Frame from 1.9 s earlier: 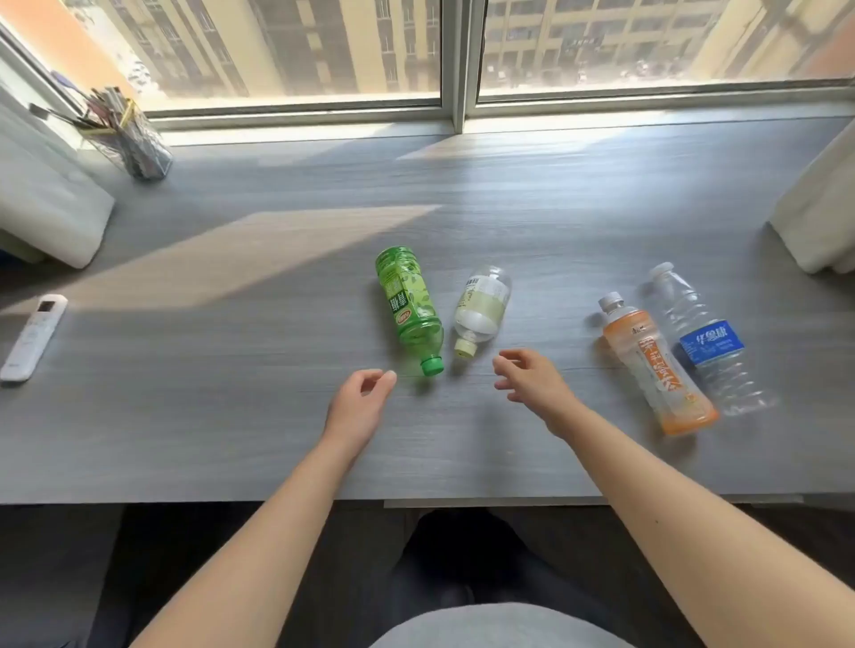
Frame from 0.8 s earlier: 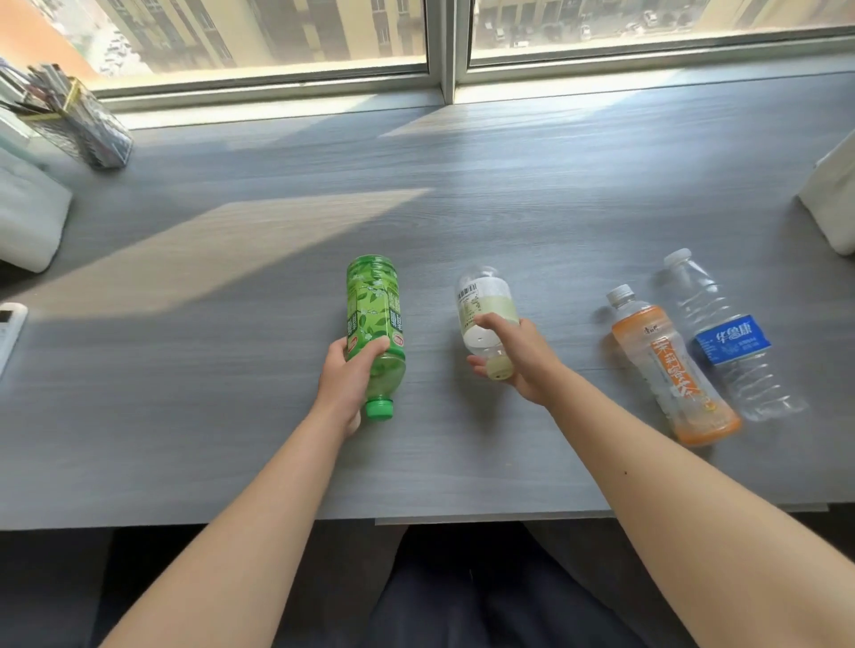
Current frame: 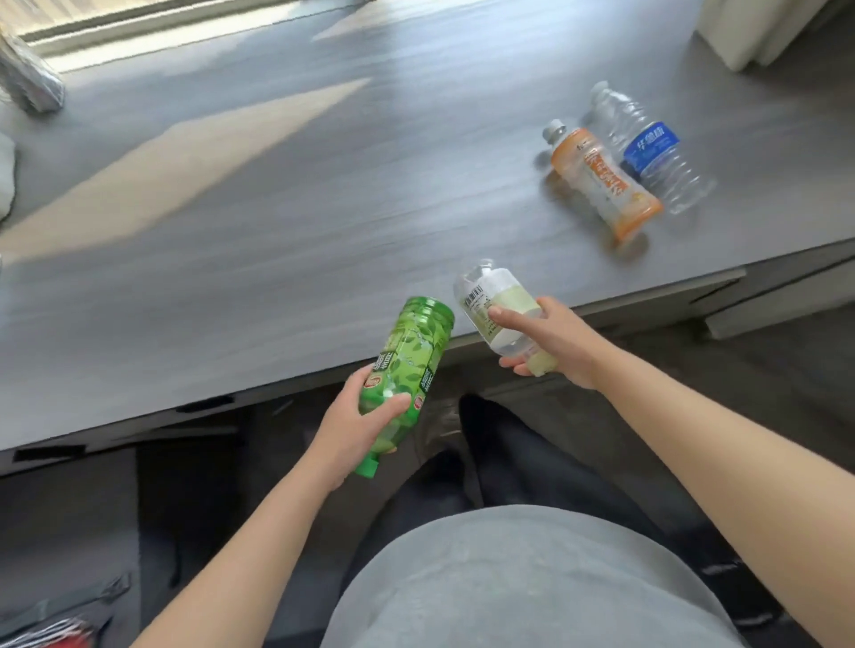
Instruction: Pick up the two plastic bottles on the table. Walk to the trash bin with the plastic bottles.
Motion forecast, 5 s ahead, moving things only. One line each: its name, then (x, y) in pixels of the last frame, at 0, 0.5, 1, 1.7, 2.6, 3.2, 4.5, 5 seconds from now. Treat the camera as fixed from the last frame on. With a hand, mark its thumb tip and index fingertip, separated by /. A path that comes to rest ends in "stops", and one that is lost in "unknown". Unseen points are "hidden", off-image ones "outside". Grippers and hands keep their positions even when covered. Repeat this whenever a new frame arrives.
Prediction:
green plastic tea bottle: (406, 373) (442, 456) (536, 445) (796, 389) outside outside outside outside
small clear bottle with pale green label: (501, 313) (661, 501) (817, 616) outside outside outside outside outside
left hand: (408, 396)/(387, 365) (439, 476)/(416, 436) (522, 463)/(498, 420) (765, 404)/(747, 361) outside outside outside outside
right hand: (486, 312)/(499, 313) (635, 488)/(639, 488) (773, 587)/(786, 601) outside outside outside outside outside

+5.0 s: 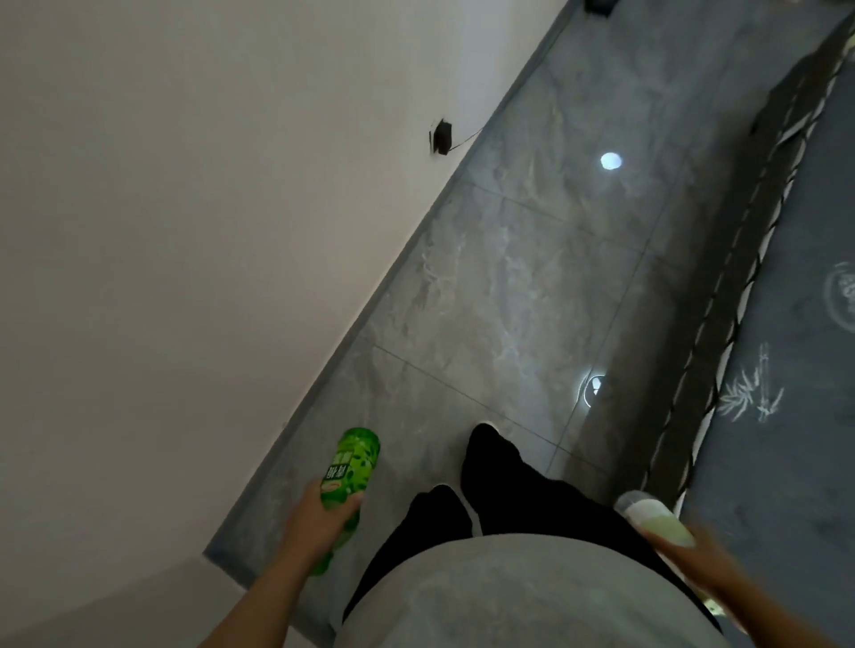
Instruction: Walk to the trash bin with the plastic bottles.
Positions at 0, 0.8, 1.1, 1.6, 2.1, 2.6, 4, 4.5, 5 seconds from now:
green plastic tea bottle: (345, 478) (384, 274) (448, 184) (488, 144) (554, 37) outside outside outside outside
small clear bottle with pale green label: (660, 530) (642, 337) (657, 334) (722, 208) (737, 148) (788, 70) outside outside outside
left hand: (364, 495)/(342, 484) (395, 285)/(373, 285) (457, 191)/(435, 191) (497, 147)/(471, 150) (569, 30)/(537, 52) outside/(577, 7) outside outside outside
right hand: (641, 542)/(664, 548) (625, 328)/(651, 346) (636, 321)/(656, 352) (708, 193)/(721, 222) (723, 133)/(739, 166) (777, 55)/(788, 87) outside outside outside

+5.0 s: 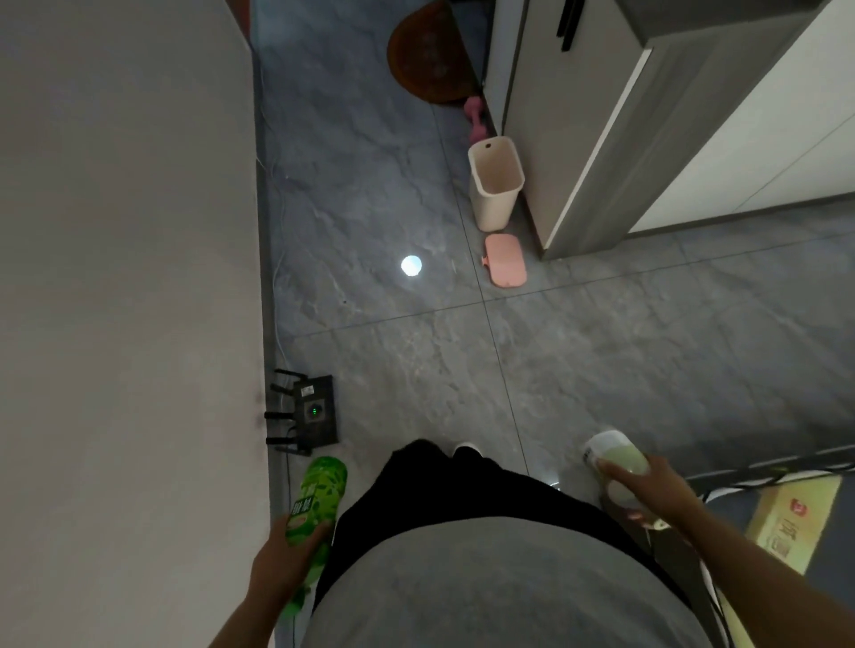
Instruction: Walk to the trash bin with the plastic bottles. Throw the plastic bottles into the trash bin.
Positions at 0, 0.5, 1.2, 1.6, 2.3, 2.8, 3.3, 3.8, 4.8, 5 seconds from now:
green plastic tea bottle: (314, 505) (288, 376) (287, 255) (285, 192) (324, 85) (361, 53) (448, 77) (494, 163) (485, 181) (489, 195)
small clear bottle with pale green label: (620, 468) (549, 363) (515, 214) (492, 178) (492, 105) (457, 109) (456, 115) (484, 158) (495, 171) (489, 178)
left hand: (333, 518)/(298, 517) (293, 368)/(267, 374) (297, 228)/(273, 241) (289, 160)/(271, 171) (331, 52)/(317, 60) (362, 19)/(356, 28) (441, 51)/(453, 51) (485, 144)/(506, 144) (501, 165)/(502, 171) (500, 157)/(506, 163)
right hand: (595, 468)/(623, 469) (527, 365)/(554, 372) (497, 206)/(522, 221) (474, 170)/(501, 186) (479, 88)/(497, 114) (448, 87)/(465, 118) (449, 95)/(462, 121) (478, 146)/(493, 165) (486, 166)/(508, 175) (483, 175)/(502, 182)

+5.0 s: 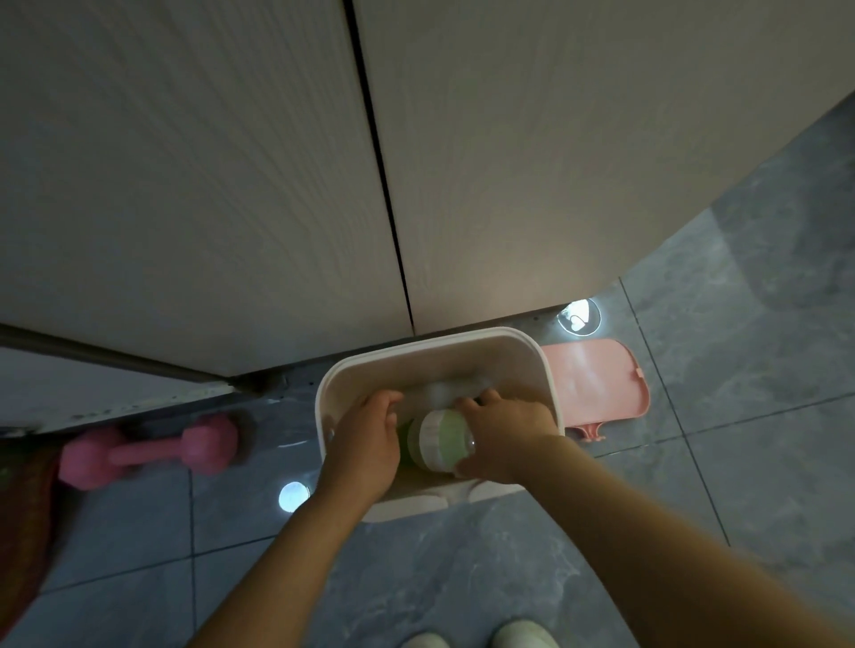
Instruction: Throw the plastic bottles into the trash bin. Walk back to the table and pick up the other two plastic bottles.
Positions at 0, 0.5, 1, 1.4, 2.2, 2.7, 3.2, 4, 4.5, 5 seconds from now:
left hand: (388, 404)/(396, 385) (385, 415)/(396, 398) (373, 446)/(387, 433) (347, 592)/(372, 573) unknown
right hand: (452, 465)/(454, 398) (440, 459)/(433, 408) (472, 451)/(459, 421) (684, 629)/(643, 595) unknown

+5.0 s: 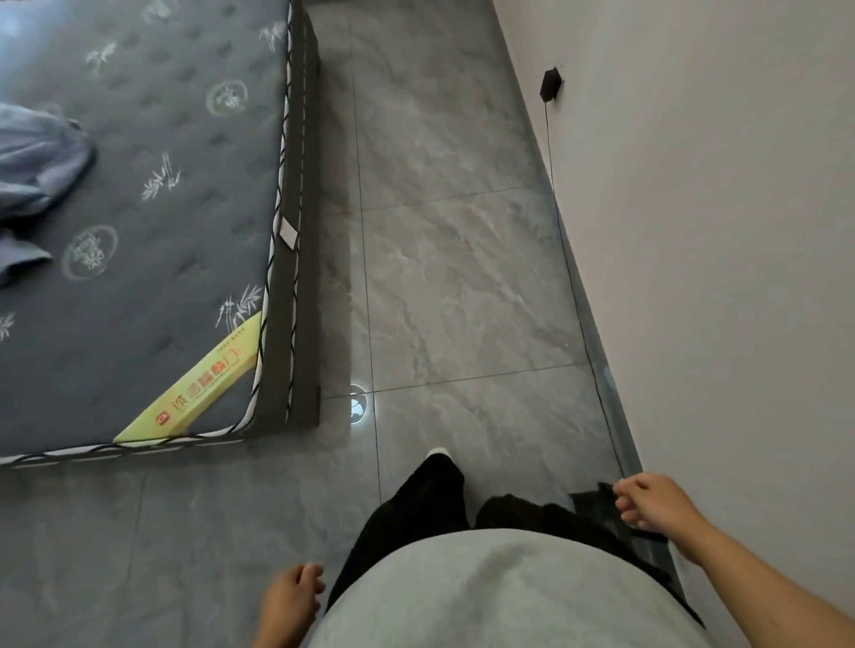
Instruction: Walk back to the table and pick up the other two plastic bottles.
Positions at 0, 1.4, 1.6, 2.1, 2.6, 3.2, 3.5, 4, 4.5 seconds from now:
left hand: (314, 571)/(326, 581) (356, 112)/(363, 114) (364, 71)/(371, 71) (360, 40)/(365, 51) outside outside outside outside outside
right hand: (625, 492)/(615, 499) (555, 131)/(549, 132) (550, 87)/(547, 83) outside outside outside outside outside outside

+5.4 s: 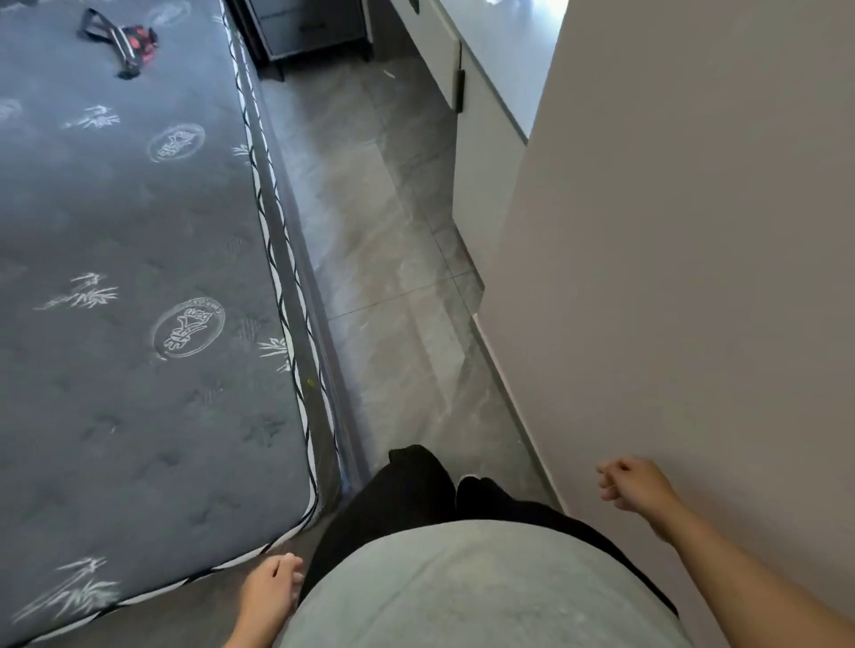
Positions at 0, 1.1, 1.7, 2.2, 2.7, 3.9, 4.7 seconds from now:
left hand: (288, 570)/(305, 575) (261, 287)/(273, 291) (265, 144)/(272, 148) (298, 93)/(303, 95) (337, 36)/(338, 37) outside outside
right hand: (612, 476)/(601, 480) (492, 224)/(485, 226) (465, 204)/(458, 212) (474, 136)/(466, 130) (466, 113)/(459, 107) outside/(569, 8) outside

